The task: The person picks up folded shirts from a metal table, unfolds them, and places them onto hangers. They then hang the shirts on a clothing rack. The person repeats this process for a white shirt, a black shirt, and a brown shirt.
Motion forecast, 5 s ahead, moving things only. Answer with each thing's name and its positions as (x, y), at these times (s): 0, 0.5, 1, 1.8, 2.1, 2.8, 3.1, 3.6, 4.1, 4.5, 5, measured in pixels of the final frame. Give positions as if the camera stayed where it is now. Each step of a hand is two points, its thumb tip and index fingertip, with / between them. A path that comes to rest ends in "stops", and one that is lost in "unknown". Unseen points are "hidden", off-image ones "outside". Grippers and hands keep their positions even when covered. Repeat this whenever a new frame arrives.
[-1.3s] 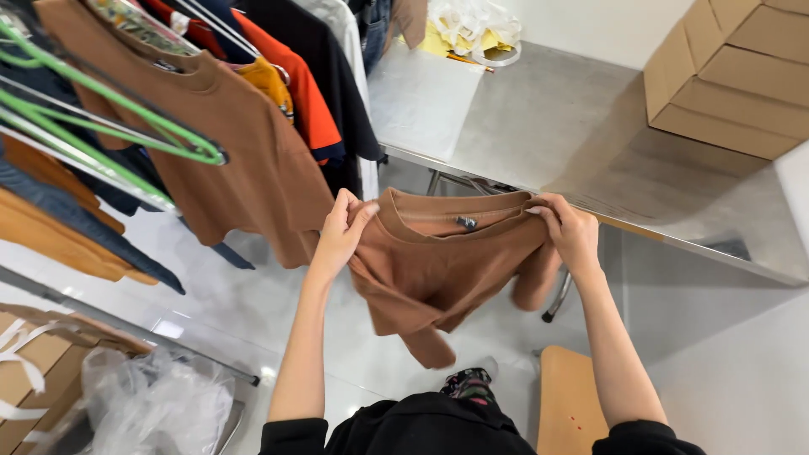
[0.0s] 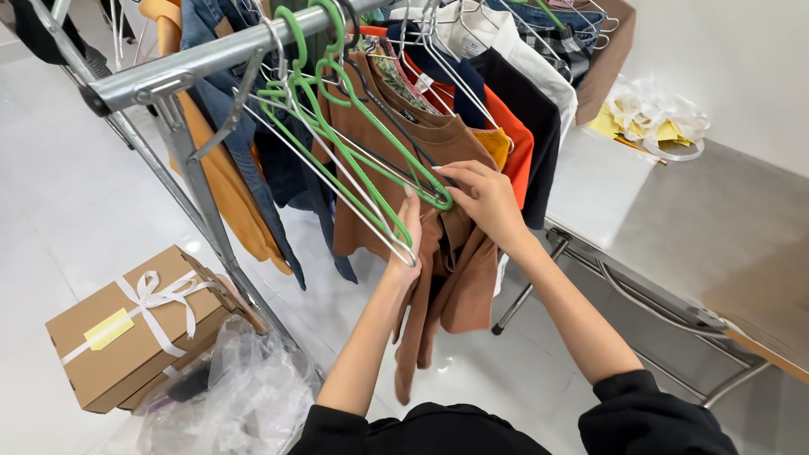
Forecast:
brown T-shirt: (445, 284) (437, 276) (444, 280) (482, 284) (485, 290) (430, 299) (425, 294) (454, 314) (516, 382) (536, 415) (600, 417)
white wire hanger: hidden (395, 128) (406, 116) (511, 122) (525, 89) (433, 64) (381, 83) (427, 104) (493, 207) (709, 294) (714, 404)
bunch of empty green, white and black hangers: (348, 145) (352, 140) (355, 137) (360, 134) (361, 122) (338, 153) (314, 171) (296, 163) (712, 336) stops
left hand: (412, 179)/(409, 189) (389, 172)/(443, 175) (379, 179)/(424, 182) (414, 158)/(444, 167) (432, 156)/(458, 161) (396, 198)/(404, 200) (367, 207)/(388, 208) (384, 201)/(412, 214) (527, 279)/(523, 306) (626, 360)/(587, 363) (668, 345)/(659, 369)
right hand: (444, 189)/(435, 173) (441, 178)/(441, 176) (457, 157)/(458, 166) (586, 198)/(567, 206) (577, 186)/(554, 192) (496, 189)/(478, 195) (467, 195)/(450, 204) (522, 223)/(504, 232) (549, 318)/(537, 328) (774, 332)/(726, 328) (748, 377)/(740, 420)

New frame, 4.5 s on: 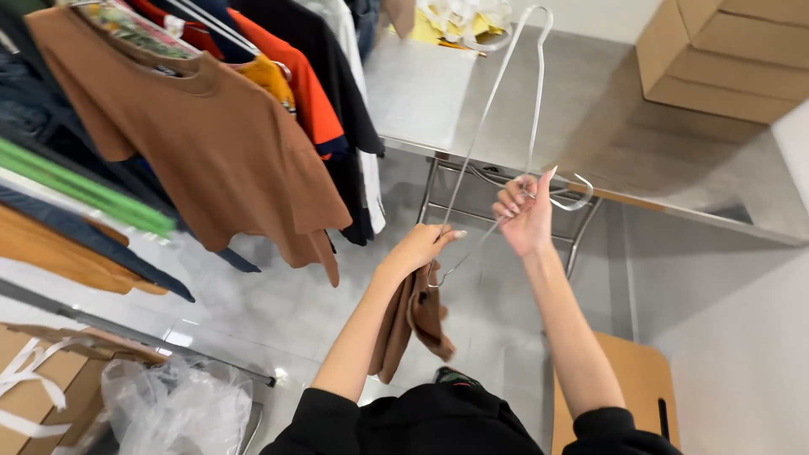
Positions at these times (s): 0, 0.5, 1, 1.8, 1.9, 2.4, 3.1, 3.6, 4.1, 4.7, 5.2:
brown T-shirt: (411, 316) (460, 293) (488, 283) (490, 259) (497, 251) (486, 263) (394, 267) (372, 275) (368, 268) (324, 252) (218, 173)
white wire hanger: (503, 158) (539, 244) (537, 241) (533, 202) (533, 197) (492, 206) (369, 198) (359, 199) (353, 183) (272, 167) (116, 57)
left hand: (464, 239)/(440, 254) (490, 212)/(495, 235) (426, 198)/(440, 222) (441, 244)/(428, 234) (441, 233)/(430, 229) (416, 235)/(409, 236) (294, 219)/(292, 222) (289, 220)/(285, 223) (260, 210)/(255, 214) (237, 155)/(234, 148) (154, 104)/(125, 98)
right hand: (552, 170)/(521, 181) (555, 213)/(557, 248) (553, 219)/(565, 246) (558, 160)/(566, 189) (549, 157)/(561, 184) (496, 191)/(512, 196) (479, 193)/(472, 188) (448, 186)/(446, 181) (429, 182)/(432, 188) (349, 177)/(357, 184) (222, 102)/(226, 111)

